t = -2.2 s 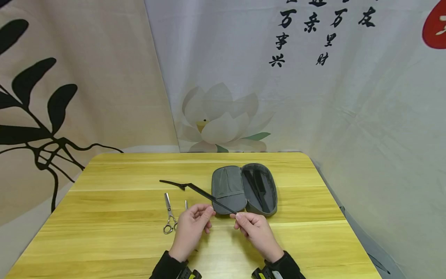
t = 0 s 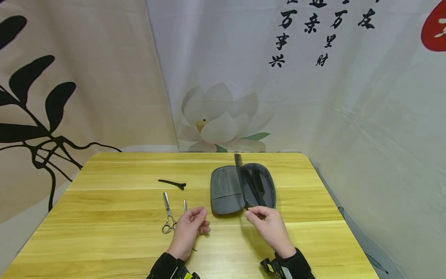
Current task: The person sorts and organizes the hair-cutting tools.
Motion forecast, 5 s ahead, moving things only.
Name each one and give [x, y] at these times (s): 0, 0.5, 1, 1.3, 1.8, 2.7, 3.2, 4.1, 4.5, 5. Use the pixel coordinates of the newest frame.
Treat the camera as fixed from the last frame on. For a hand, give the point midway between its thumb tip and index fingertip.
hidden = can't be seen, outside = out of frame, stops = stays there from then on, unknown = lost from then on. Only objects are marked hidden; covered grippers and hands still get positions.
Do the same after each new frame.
black tail comb: [241, 180] [264, 181] [263, 184] stops
left hand: [203, 209] [207, 209] [216, 210] [217, 211] [218, 212] [218, 213] [218, 213] [213, 210] [183, 190] [171, 185]
right hand: [243, 213] [260, 207] [261, 210] [260, 209] [260, 207] [257, 211] [256, 211] [255, 209] [247, 212] [243, 215]

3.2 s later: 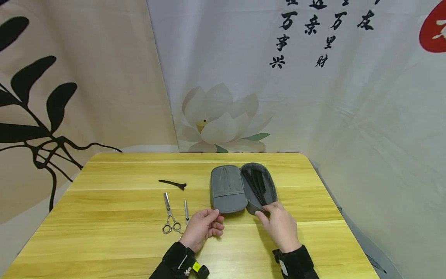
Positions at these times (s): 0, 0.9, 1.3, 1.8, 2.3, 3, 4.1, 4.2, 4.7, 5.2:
black hair clip: [174, 184] [174, 184] [174, 184] [179, 186] [178, 184] [212, 199] [223, 207] [223, 207] [230, 204] [231, 203]
left hand: [219, 213] [214, 210] [184, 190] [171, 186] [172, 184] [213, 202] [227, 214] [227, 214] [214, 203] [215, 211]
right hand: [256, 211] [256, 209] [248, 212] [243, 215] [241, 216] [231, 224] [233, 222] [234, 220] [238, 217] [239, 216]

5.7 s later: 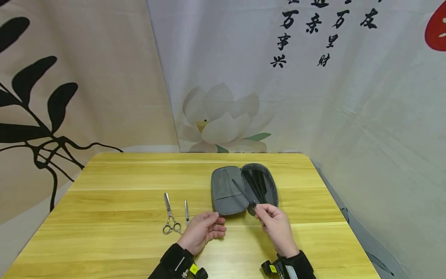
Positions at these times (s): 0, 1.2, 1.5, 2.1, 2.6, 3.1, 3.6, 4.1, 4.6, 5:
black hair clip: [245, 195] [255, 194] [253, 198] [254, 195] stops
left hand: [218, 215] [219, 215] [219, 215] [219, 215] [219, 215] [220, 217] [219, 218] [192, 215] [191, 223] [193, 225]
right hand: [252, 209] [261, 205] [259, 205] [260, 203] [258, 204] [257, 204] [258, 204] [253, 206] [245, 213] [244, 213]

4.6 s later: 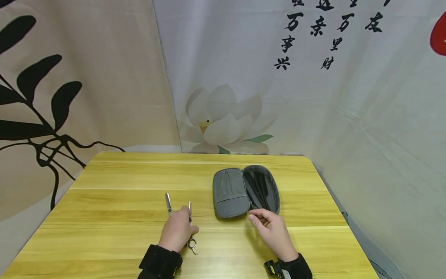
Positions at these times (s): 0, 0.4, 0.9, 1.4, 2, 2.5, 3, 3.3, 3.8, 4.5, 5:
silver pointed hair scissors: [191, 225] [196, 226] [198, 228] [198, 227] [200, 223] [199, 207] [217, 214] [221, 217] [228, 214] stops
left hand: [192, 224] [194, 226] [192, 234] [194, 232] [200, 221] [198, 205] [214, 211] [219, 215] [216, 216] [216, 213] [220, 212]
right hand: [246, 215] [246, 215] [246, 216] [246, 215] [246, 215] [244, 216] [235, 223] [232, 226] [237, 223] stops

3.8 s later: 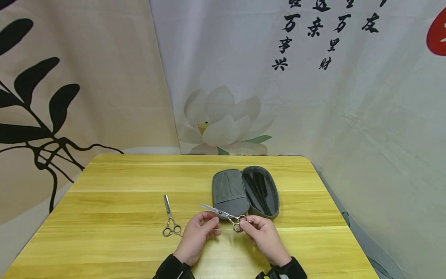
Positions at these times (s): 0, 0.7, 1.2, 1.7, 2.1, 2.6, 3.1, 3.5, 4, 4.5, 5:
silver pointed hair scissors: [227, 215] [227, 215] [227, 214] [232, 212] [250, 204] [265, 209] [266, 210] [263, 211] [261, 210] [251, 213] [246, 213]
right hand: [236, 224] [237, 223] [237, 223] [242, 219] [261, 213] [275, 214] [274, 215] [274, 216] [270, 219] [259, 226] [251, 233]

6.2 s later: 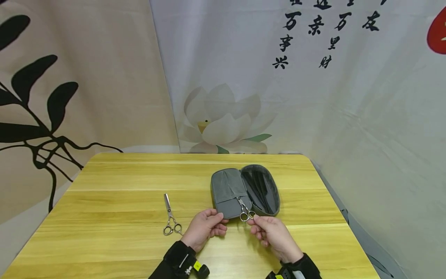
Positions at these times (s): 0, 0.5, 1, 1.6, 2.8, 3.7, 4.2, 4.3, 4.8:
left hand: [221, 215] [221, 215] [220, 215] [220, 216] [228, 194] [229, 195] [227, 197] stops

